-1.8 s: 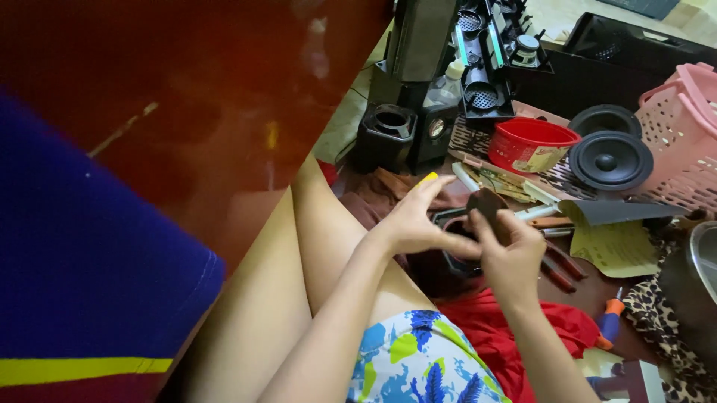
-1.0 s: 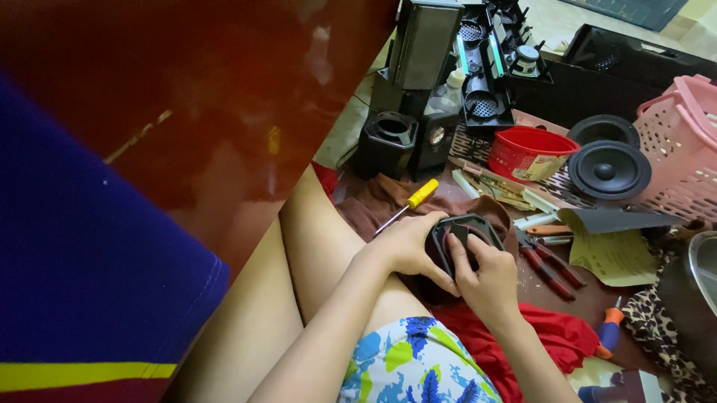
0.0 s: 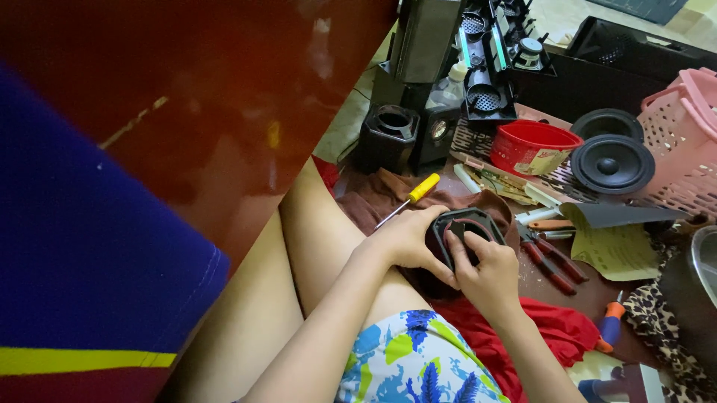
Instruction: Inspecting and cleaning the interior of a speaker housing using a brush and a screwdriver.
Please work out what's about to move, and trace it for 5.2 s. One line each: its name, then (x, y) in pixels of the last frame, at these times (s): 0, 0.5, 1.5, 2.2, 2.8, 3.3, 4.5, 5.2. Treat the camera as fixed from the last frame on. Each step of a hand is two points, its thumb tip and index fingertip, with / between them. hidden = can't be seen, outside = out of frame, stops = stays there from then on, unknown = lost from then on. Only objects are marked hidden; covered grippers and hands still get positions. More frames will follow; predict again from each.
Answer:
black octagonal speaker housing: (459, 244) (458, 245) (464, 248) (463, 243) (463, 243) (466, 243) (470, 237) (455, 228)
small piece of sandpaper: (459, 235) (458, 236) (490, 217) (463, 241) (464, 241) (468, 243) hidden hidden
left hand: (460, 290)/(453, 218) (461, 289)/(452, 217) (462, 289)/(454, 218) (449, 286)/(452, 223) (466, 288)/(459, 218) (464, 286)/(459, 216) (454, 288)/(451, 216) (453, 274)/(438, 202)
right hand: (448, 237)/(459, 266) (447, 237)/(458, 266) (491, 226)/(490, 223) (468, 260)/(465, 232) (469, 253)/(458, 228) (467, 243)/(459, 238) (460, 253)/(455, 257) (458, 242)/(451, 241)

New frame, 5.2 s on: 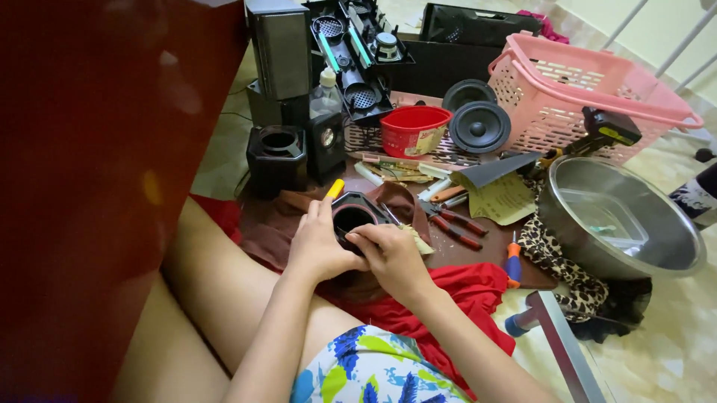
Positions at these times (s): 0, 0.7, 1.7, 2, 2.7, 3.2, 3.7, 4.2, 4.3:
black octagonal speaker housing: (354, 222) (356, 220) (351, 218) (352, 217) (352, 218) (368, 239) stops
small piece of sandpaper: hidden hidden hidden hidden (352, 235) (372, 209) (393, 216) stops
left hand: (362, 266)/(333, 202) (368, 265)/(331, 199) (368, 265)/(328, 198) (367, 261)/(328, 197) (368, 261)/(329, 198) (362, 281)/(354, 210) stops
right hand: (355, 236)/(349, 237) (353, 236)/(347, 238) (349, 231)/(346, 234) (355, 235)/(345, 227) (354, 236)/(348, 233) (383, 214)/(378, 211) (390, 220)/(386, 212) (380, 225)/(390, 206) (378, 226)/(394, 206)

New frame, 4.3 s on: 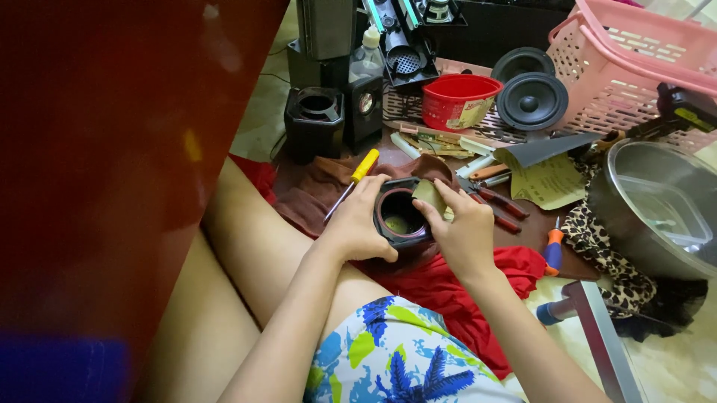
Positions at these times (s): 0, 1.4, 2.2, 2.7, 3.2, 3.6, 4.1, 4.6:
small piece of sandpaper: (428, 195) (430, 198) (426, 195) (426, 195) (407, 191) (402, 192) (427, 189) (415, 191)
left hand: (392, 255)/(391, 180) (395, 253)/(392, 179) (391, 260)/(405, 185) (391, 263)/(394, 182) (393, 263)/(370, 172) (395, 261)/(372, 170) (394, 266)/(393, 183) (395, 263)/(392, 185)
right hand: (415, 202)/(433, 182) (418, 202)/(434, 194) (414, 206)/(426, 181) (418, 211)/(424, 183) (404, 211)/(404, 181) (400, 210)/(396, 182) (415, 205)/(421, 183) (407, 207)/(410, 179)

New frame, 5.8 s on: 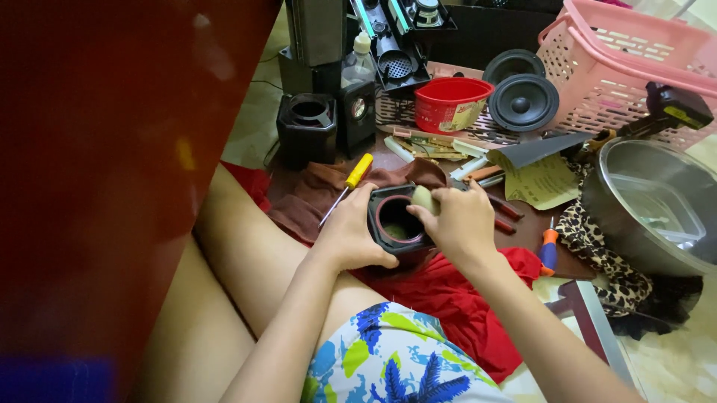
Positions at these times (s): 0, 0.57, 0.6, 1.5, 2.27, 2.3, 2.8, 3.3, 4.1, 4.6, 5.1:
black octagonal speaker housing: (401, 223) (400, 222) (400, 222) (399, 227) (398, 227) (398, 227) (398, 227) (409, 225) (411, 227) (406, 227) (401, 238)
small piece of sandpaper: (423, 200) (447, 218) (446, 223) (508, 197) stops
yellow-handled screwdriver: (352, 181) (352, 181) (352, 181) (352, 181) (350, 183) (350, 183) (429, 130) (538, 159) (473, 146) (448, 126) (442, 130)
left hand: (397, 265)/(382, 193) (399, 265)/(381, 197) (399, 266)/(381, 196) (392, 264)/(380, 200) (346, 199)/(336, 200) (346, 197)/(336, 200) (392, 151)/(400, 156) (422, 262)/(391, 195) (410, 257)/(397, 187) (431, 254)/(399, 190) (437, 174)/(440, 172)
right hand: (412, 213)/(433, 196) (440, 225)/(459, 216) (447, 223)/(465, 210) (522, 184)/(539, 179) (395, 151)/(395, 158) (398, 150)/(398, 157) (466, 127)/(455, 134) (575, 135)/(548, 140) (458, 139)/(465, 124) (430, 117)/(453, 104) (424, 99)/(447, 101)

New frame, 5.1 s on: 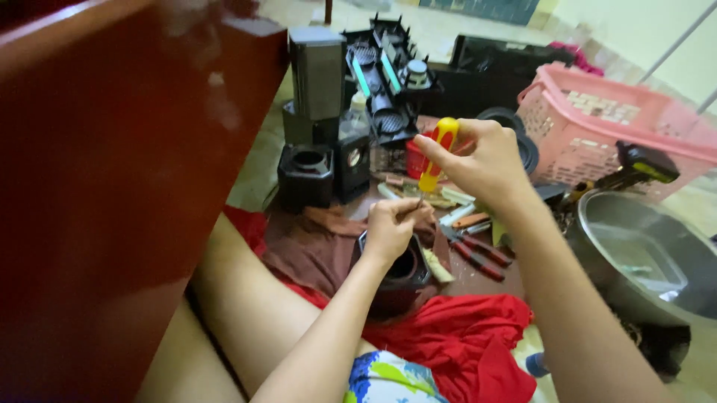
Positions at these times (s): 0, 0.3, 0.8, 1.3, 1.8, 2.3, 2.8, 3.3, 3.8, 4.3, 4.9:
yellow-handled screwdriver: (432, 171) (431, 171) (424, 170) (430, 179) (435, 174) (432, 172) (437, 175) (425, 174) (418, 176) (425, 178) (424, 182)
left hand: (429, 211)/(432, 209) (429, 213)/(430, 213) (420, 209)/(425, 206) (425, 212)/(423, 210) (427, 215)/(423, 209) (426, 217)/(419, 209) (422, 214)/(420, 209) (413, 217)/(410, 212) (411, 216)/(411, 212) (413, 221)/(412, 217) (412, 224)/(411, 220)
right hand: (417, 145)/(437, 147) (431, 121)/(433, 126) (412, 105)/(419, 142) (424, 97)/(433, 138) (429, 135)/(468, 136) (433, 145)/(434, 122) (448, 146)/(435, 125) (429, 139)/(443, 149) (409, 144)/(415, 139) (420, 142)/(434, 140) (425, 131)/(435, 147)

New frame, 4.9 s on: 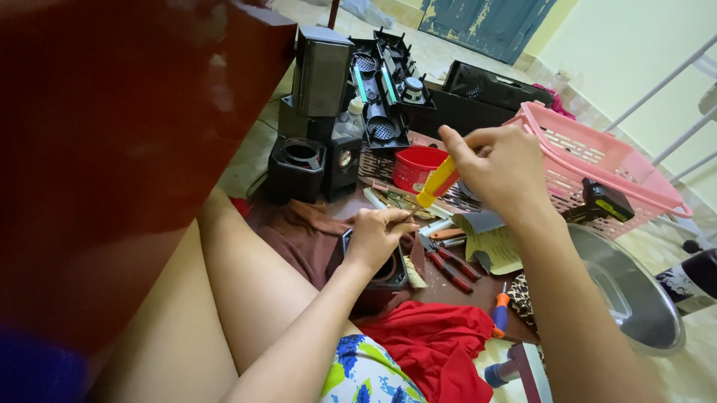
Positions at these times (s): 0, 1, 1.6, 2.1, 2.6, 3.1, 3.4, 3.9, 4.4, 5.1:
yellow-handled screwdriver: (434, 188) (445, 199) (440, 190) (430, 186) (425, 184) (427, 183) (434, 189) (431, 187) (423, 185) (436, 181)
left hand: (415, 228)/(415, 224) (418, 237)/(415, 233) (419, 234)/(410, 229) (413, 223)/(408, 220) (418, 227)/(405, 223) (416, 220)/(413, 218) (420, 226)/(412, 222) (420, 225)/(408, 224) (415, 222)/(415, 220) (432, 228)/(419, 219)
right hand: (446, 140)/(452, 157) (437, 155)/(448, 155) (440, 153)/(462, 165) (430, 143)/(439, 149) (431, 136)/(453, 145) (445, 157)/(436, 138) (433, 141)/(444, 148) (439, 158)/(440, 152) (444, 161)/(426, 138) (434, 139)/(449, 148)

